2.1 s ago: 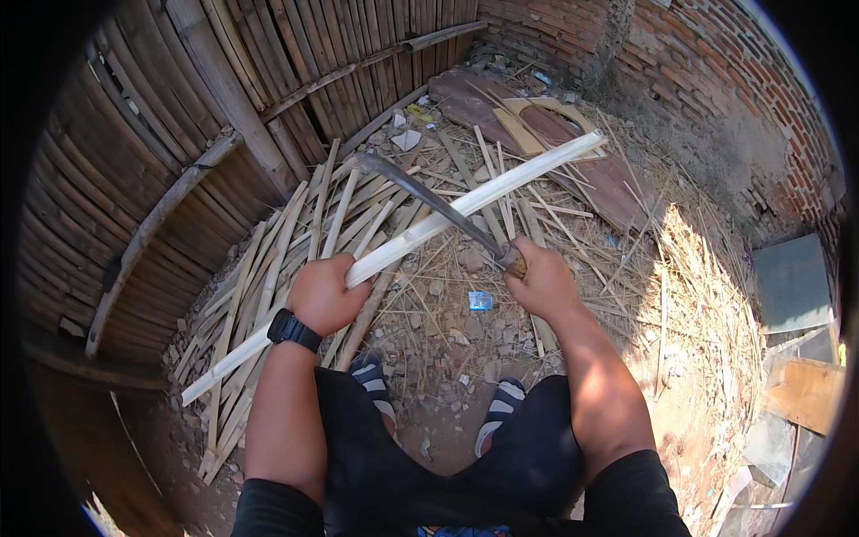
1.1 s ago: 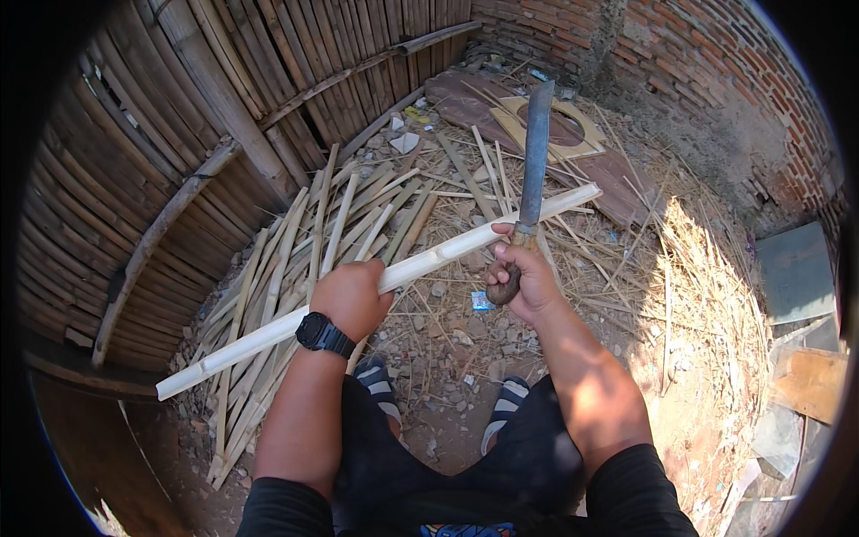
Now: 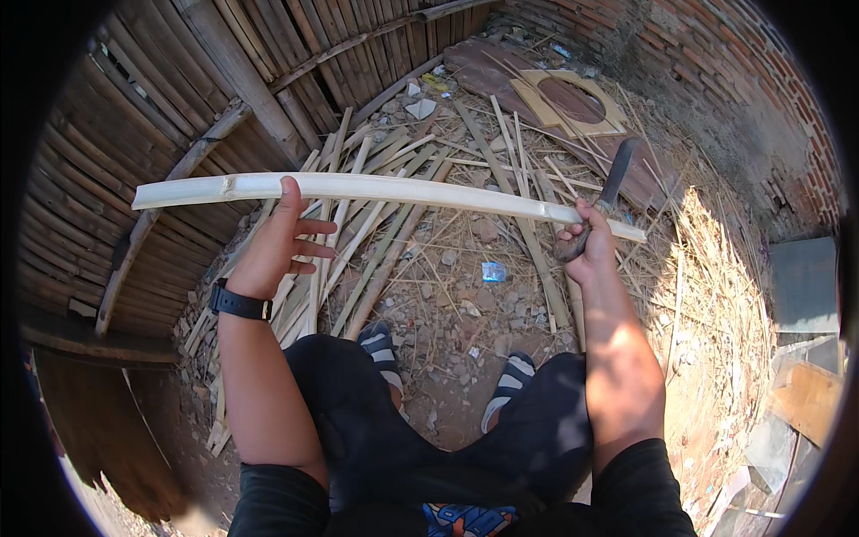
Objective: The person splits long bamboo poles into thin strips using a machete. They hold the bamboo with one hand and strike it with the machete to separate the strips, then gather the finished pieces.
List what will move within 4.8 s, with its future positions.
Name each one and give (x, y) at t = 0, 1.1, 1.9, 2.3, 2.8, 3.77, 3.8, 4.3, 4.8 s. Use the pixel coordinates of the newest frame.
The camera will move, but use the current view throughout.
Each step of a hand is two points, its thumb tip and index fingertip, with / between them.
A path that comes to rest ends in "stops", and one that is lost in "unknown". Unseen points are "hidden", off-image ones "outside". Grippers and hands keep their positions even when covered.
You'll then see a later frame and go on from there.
long pale bamboo strip: (389, 189) (287, 208) (281, 246) (286, 245) (290, 245) (291, 240) (297, 239) stops
machete with wooden handle: (608, 197) (359, 225) (349, 250) (416, 261) (393, 253) (393, 250) (382, 245) (372, 239) (369, 238)
left hand: (298, 181)/(312, 209) (130, 175)/(177, 170) (101, 197)/(125, 209) (100, 198)/(128, 210) (96, 205)/(126, 210) (86, 216)/(125, 210) (88, 213)/(128, 206) (80, 277)/(110, 237) (77, 252)/(112, 225)
right hand: (582, 204)/(579, 199) (384, 296)/(398, 274) (376, 324)/(386, 301) (413, 319)/(427, 301) (406, 310)/(417, 289) (407, 313)/(417, 296) (402, 310)/(413, 290) (400, 304)/(410, 278) (389, 305)/(400, 284)

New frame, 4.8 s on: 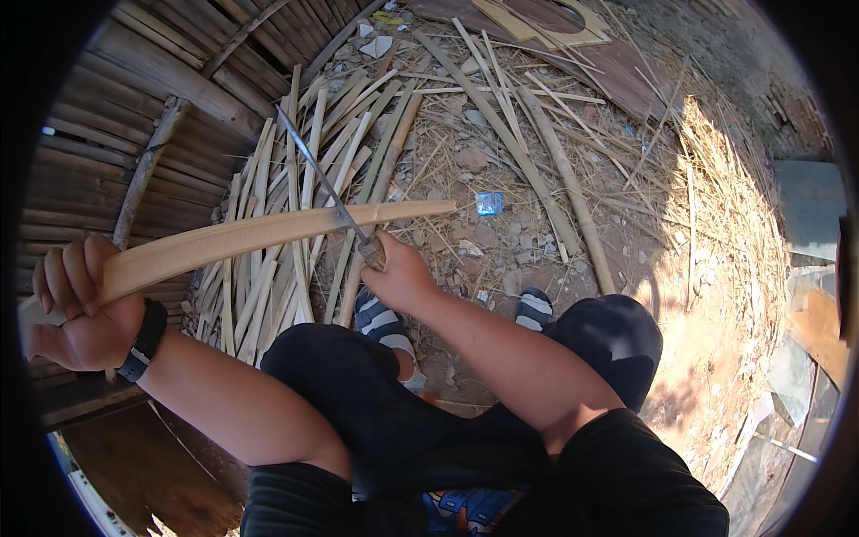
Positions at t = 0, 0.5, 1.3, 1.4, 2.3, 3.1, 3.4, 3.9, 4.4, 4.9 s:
machete with wooden handle: (336, 199) (316, 218) (412, 213) (348, 201) (377, 209) (393, 209) (382, 203) (411, 202) (436, 214) (407, 213)
right hand: (373, 269)/(383, 242) (364, 286)/(369, 257) (411, 276)/(420, 260) (374, 278)/(384, 251) (391, 281)/(400, 259) (404, 274)/(409, 265) (407, 272)/(415, 249) (418, 266)/(427, 249) (427, 265)/(437, 254) (413, 275)/(422, 253)

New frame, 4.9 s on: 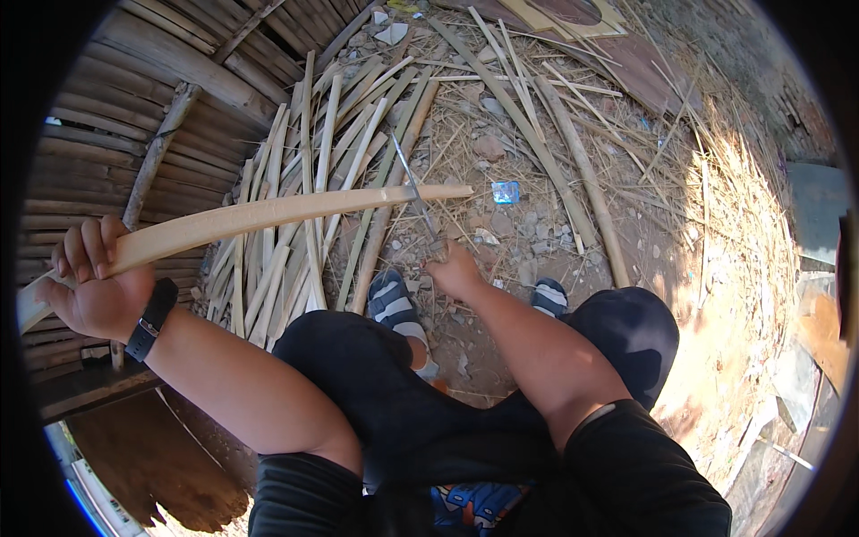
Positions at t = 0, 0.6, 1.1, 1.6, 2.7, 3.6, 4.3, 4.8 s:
machete with wooden handle: (419, 200) (430, 201) (404, 199) (404, 190) (355, 200) (362, 205) (408, 199) (341, 197)
left hand: (39, 284)/(66, 271) (44, 271)/(68, 265) (48, 270)/(67, 265) (44, 258)/(64, 259) (43, 261)/(64, 256) (48, 262)/(70, 259) (51, 325)/(76, 264) (43, 301)/(65, 264)
right hand: (425, 263)/(434, 241) (433, 256)/(446, 241) (419, 260)/(430, 240) (413, 259)/(421, 239) (398, 270)/(402, 245) (395, 271)/(399, 247) (404, 247)/(420, 247) (351, 258)/(369, 252)

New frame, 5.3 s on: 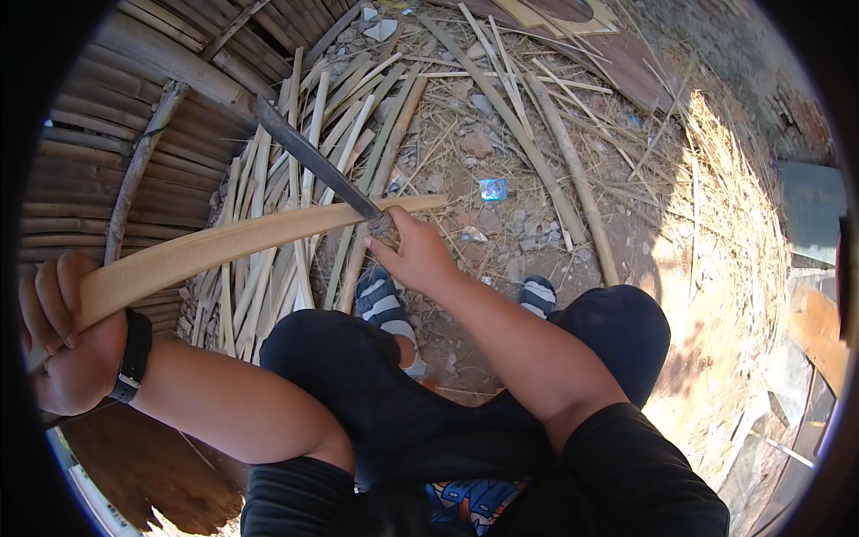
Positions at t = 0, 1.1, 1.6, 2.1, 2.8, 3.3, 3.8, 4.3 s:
long pale bamboo strip: (239, 239) (250, 247) (249, 228) (247, 223) (240, 227) (240, 223) (234, 221) (229, 225)
machete with wooden handle: (336, 181) (373, 200) (406, 204) (412, 211) (388, 204) (409, 207) (407, 201) (418, 209)
right hand: (371, 244)/(387, 217) (404, 267)/(418, 249) (422, 265)/(434, 248) (425, 269)/(438, 254) (397, 269)/(409, 253) (411, 265)/(426, 249) (413, 263)/(425, 245) (424, 269)/(433, 252)

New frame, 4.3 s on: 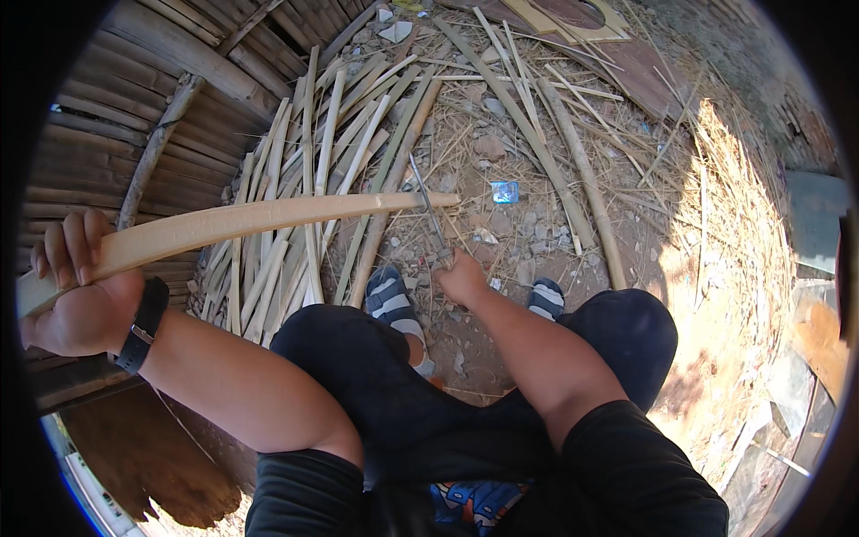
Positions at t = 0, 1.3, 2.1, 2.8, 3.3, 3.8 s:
long pale bamboo strip: (244, 219) (248, 218) (249, 219) (259, 217) stops
machete with wooden handle: (429, 211) (365, 214) (333, 201) (366, 197) (434, 212) (372, 209)
right hand: (433, 270)/(443, 253) (399, 280)/(402, 251) (380, 264)/(382, 240) (397, 263)/(406, 243) (429, 261)/(440, 261) (406, 272)/(413, 250)

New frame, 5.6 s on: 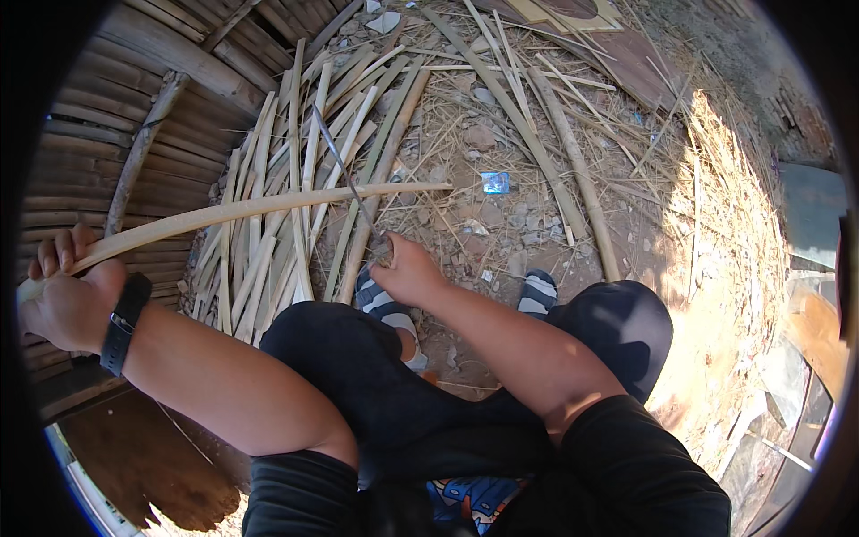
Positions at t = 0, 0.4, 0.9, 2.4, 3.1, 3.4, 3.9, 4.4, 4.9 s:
machete with wooden handle: (353, 189) (357, 197) (392, 185) (345, 202) (411, 209) (355, 202) (400, 210) (396, 207) (411, 200)
right hand: (382, 266)/(392, 244) (388, 268)/(397, 241) (407, 243)/(420, 225) (358, 262)/(366, 251) (396, 255)/(404, 251) (367, 267)/(373, 254) (392, 259)/(399, 257) (399, 263)/(404, 256) (406, 252)/(412, 247)

